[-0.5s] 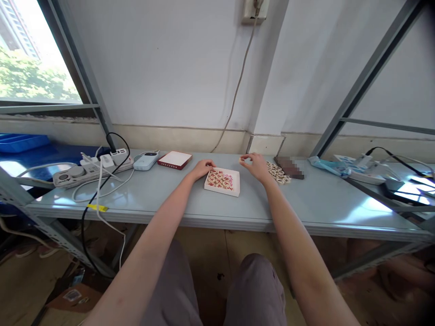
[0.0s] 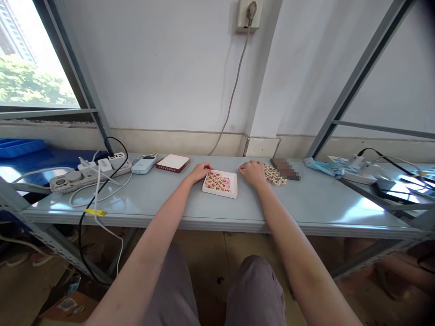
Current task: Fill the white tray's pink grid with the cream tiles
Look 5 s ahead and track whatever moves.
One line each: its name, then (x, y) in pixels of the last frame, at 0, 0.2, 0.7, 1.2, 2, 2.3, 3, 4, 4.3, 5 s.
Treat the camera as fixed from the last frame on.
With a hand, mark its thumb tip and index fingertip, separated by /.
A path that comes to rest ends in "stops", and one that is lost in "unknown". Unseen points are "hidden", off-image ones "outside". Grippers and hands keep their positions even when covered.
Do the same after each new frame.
round cream tile: hidden hidden hidden hidden hidden hidden (223, 180) (241, 167) (240, 173) hidden
left hand: (211, 172)/(213, 172) (211, 172)/(213, 172) (205, 170)/(208, 169) (205, 169)/(208, 169) (204, 169)/(208, 169) (205, 169)/(208, 169) (205, 169)/(208, 169) (204, 169)/(208, 169) (204, 169)/(208, 169) (201, 168)/(204, 167)
right hand: (241, 168)/(241, 171) (243, 167)/(245, 171) (231, 173)/(224, 171) (223, 181)/(218, 178) (254, 167)/(256, 165) (224, 180)/(219, 176) (223, 186)/(217, 182) (240, 167)/(242, 166) (241, 172)/(244, 171) (224, 184)/(223, 184)

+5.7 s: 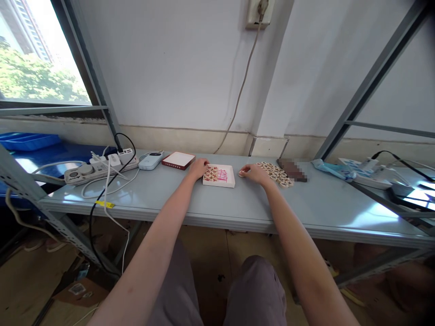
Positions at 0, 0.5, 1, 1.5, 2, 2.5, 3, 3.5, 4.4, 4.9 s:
white square tray: (219, 176) (219, 176) (219, 175) (221, 187) stops
round cream tile: hidden hidden hidden hidden (225, 177) (242, 168) hidden hidden hidden hidden
left hand: (206, 166)/(210, 165) (206, 166)/(210, 166) (206, 166)/(210, 166) (216, 170)/(219, 171) (216, 169)/(219, 172) (216, 170)/(218, 172) (223, 172)/(220, 173) (217, 173)/(222, 171) stops
right hand: (241, 174)/(241, 173) (246, 171)/(246, 171) (257, 172)/(255, 167) (228, 180)/(220, 176) (225, 180)/(224, 177) (240, 168)/(243, 168) (246, 169)/(245, 169) (249, 170)/(247, 170) (225, 182)/(220, 177) (228, 173)/(227, 170)

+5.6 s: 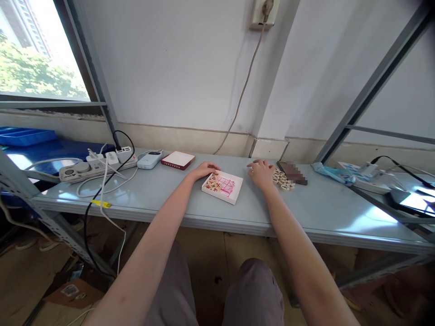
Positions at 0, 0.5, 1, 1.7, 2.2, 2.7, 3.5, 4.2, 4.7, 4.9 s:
round cream tile: hidden hidden hidden hidden (222, 177) (242, 178) hidden hidden hidden hidden
right hand: (251, 170)/(247, 167) (223, 188)/(216, 181) (248, 171)/(253, 169) (234, 177)/(228, 172) (222, 182)/(220, 178) (241, 177)/(243, 174) (220, 176)/(215, 171) (238, 167)/(240, 165) (222, 177)/(217, 174) (218, 181)/(210, 179)

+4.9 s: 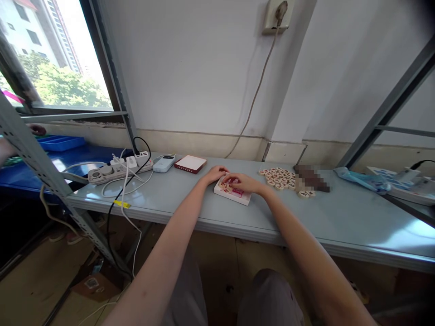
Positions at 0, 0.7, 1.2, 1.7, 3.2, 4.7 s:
right hand: (230, 185)/(222, 184) (233, 189)/(225, 186) (257, 174)/(253, 173) (229, 187)/(221, 184) (227, 186)/(224, 184) (238, 189)/(232, 179)

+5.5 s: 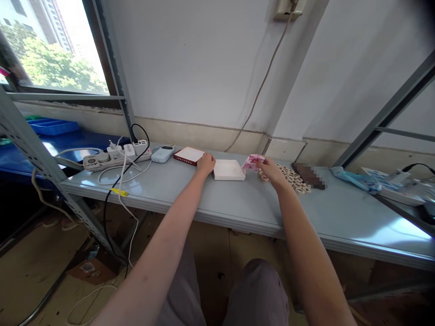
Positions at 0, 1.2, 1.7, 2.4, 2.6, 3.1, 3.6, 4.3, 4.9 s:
white square tray: (229, 169) (229, 169) (229, 169) (231, 171) (235, 185) stops
folded pink grid sheet: (253, 163) (255, 181) (254, 186) (256, 174) (252, 166) (233, 160) (240, 170) (237, 178) (237, 180)
left hand: (212, 160)/(213, 161) (212, 160)/(214, 161) (209, 148)/(210, 145) (235, 157)/(235, 158) (243, 157)/(240, 165) (231, 155)/(230, 153) (241, 165)/(238, 162) (240, 166)/(237, 166) (231, 176)/(237, 170)
right hand: (255, 160)/(250, 160) (255, 173)/(250, 174) (260, 167)/(255, 163) (253, 164)/(254, 164) (253, 158)/(253, 156) (239, 163)/(237, 167) (243, 163)/(244, 170) (240, 179)/(248, 182) (243, 178)/(242, 178)

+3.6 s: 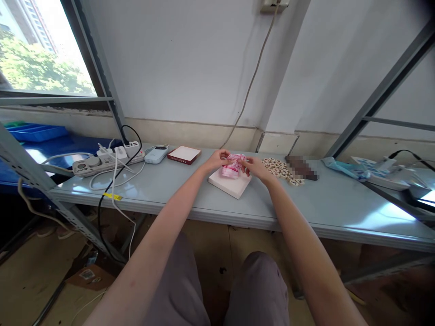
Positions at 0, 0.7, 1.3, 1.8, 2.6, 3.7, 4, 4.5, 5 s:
folded pink grid sheet: (233, 167) (230, 175) (231, 176) (231, 178) (232, 177) (235, 181) stops
left hand: (235, 162)/(232, 158) (234, 163)/(232, 162) (226, 172)/(232, 166) (228, 173)/(226, 170) (224, 170)/(227, 168) (221, 165)/(222, 166) (227, 166)/(227, 168) (233, 174)/(233, 171) (231, 175)/(233, 171)
right hand: (237, 159)/(239, 166) (234, 175)/(243, 177) (238, 174)/(237, 174) (239, 179)/(233, 171) (254, 163)/(251, 163) (258, 171)/(258, 170) (236, 166)/(235, 163) (246, 166)/(243, 164) (261, 176)/(262, 176)

